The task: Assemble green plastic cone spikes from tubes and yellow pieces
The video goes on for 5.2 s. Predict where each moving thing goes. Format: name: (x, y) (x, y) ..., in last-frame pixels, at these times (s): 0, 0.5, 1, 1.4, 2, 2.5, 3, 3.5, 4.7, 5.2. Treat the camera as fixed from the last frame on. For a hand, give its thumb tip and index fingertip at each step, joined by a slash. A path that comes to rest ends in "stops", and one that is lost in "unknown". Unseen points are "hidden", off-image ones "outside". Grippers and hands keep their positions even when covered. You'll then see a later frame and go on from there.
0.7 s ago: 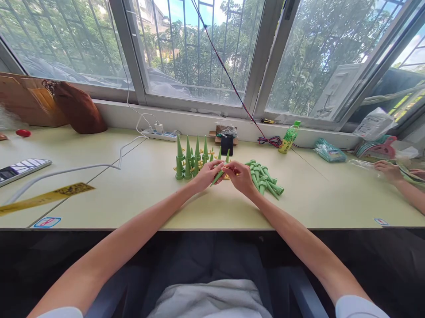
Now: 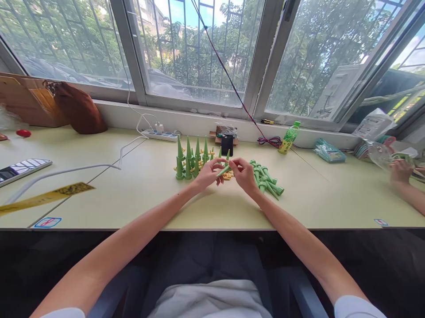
green plastic cone spike: (222, 172) (222, 167) (221, 170) (222, 180) stops
left hand: (230, 170)/(228, 163) (231, 171)/(229, 167) (226, 169)/(220, 174) (225, 175)/(217, 180) (220, 176)/(212, 182) (222, 166)/(216, 174) (224, 168)/(219, 176) (224, 168)/(220, 176) (225, 171)/(226, 172) (225, 171)/(226, 173)
right hand: (229, 162)/(230, 166) (235, 158)/(235, 171) (236, 158)/(233, 165) (231, 163)/(231, 169) (230, 165)/(230, 171) (227, 170)/(225, 173) (224, 177)/(220, 177) (224, 175)/(223, 176) (225, 169)/(225, 170) (225, 168)/(226, 171)

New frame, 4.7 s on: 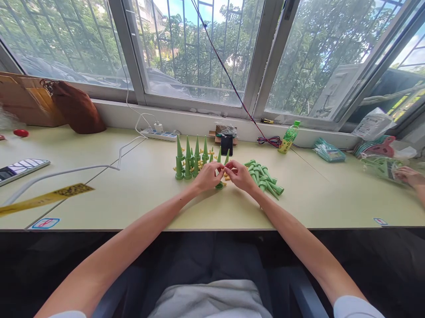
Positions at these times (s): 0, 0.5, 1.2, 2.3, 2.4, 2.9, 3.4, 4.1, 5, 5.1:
green plastic cone spike: (219, 180) (219, 180) (219, 180) (220, 181) (221, 181) (222, 182) (218, 170) (218, 168) (220, 172) (220, 172)
left hand: (224, 171)/(226, 172) (225, 171)/(226, 173) (224, 169)/(222, 172) (227, 175)/(221, 183) (228, 176)/(221, 184) (226, 176)/(224, 182) (224, 168)/(223, 171) stops

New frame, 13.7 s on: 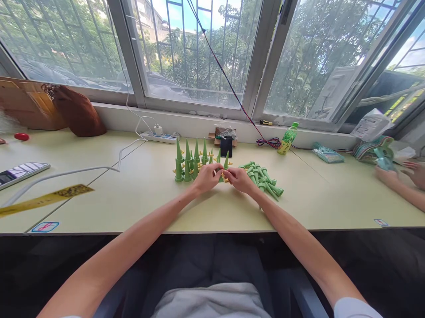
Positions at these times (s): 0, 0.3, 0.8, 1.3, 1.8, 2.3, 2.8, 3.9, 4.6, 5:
green plastic cone spike: (221, 178) (221, 177) (221, 177) (221, 178) (221, 178) (221, 177) (218, 169) (212, 163) stops
left hand: (223, 171)/(225, 173) (223, 171)/(225, 173) (222, 171)/(225, 173) (224, 171)/(225, 173) (223, 171)/(225, 174) (223, 170)/(225, 172) (219, 164)/(221, 165) (216, 163)/(214, 166) (220, 171)/(214, 175) (219, 172)/(214, 175)

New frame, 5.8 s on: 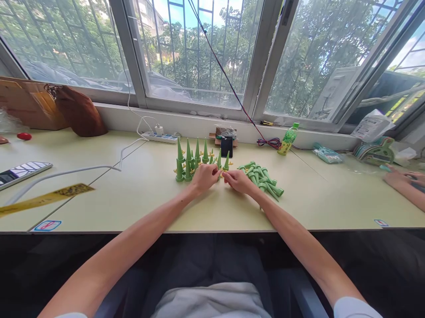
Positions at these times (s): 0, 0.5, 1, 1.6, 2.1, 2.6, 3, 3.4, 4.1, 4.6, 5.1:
green plastic cone spike: hidden hidden hidden hidden (244, 166) (241, 165) (229, 171) (226, 176) (220, 174) stops
left hand: (221, 171)/(216, 178) (226, 180)/(221, 187) (223, 181)/(222, 185) (223, 180)/(221, 185) (224, 180)/(221, 185) (224, 180)/(222, 185) (228, 170)/(226, 167) (228, 172)/(226, 167) (223, 168)/(220, 164) stops
right hand: (222, 173)/(227, 184) (231, 166)/(234, 173) (243, 168)/(240, 165) (243, 171)/(242, 167) (243, 172)/(242, 167) (241, 169)/(241, 161) (229, 171)/(229, 161) (225, 176)/(224, 164) (224, 174)/(223, 163) (227, 178)/(224, 175) (227, 178)/(225, 175)

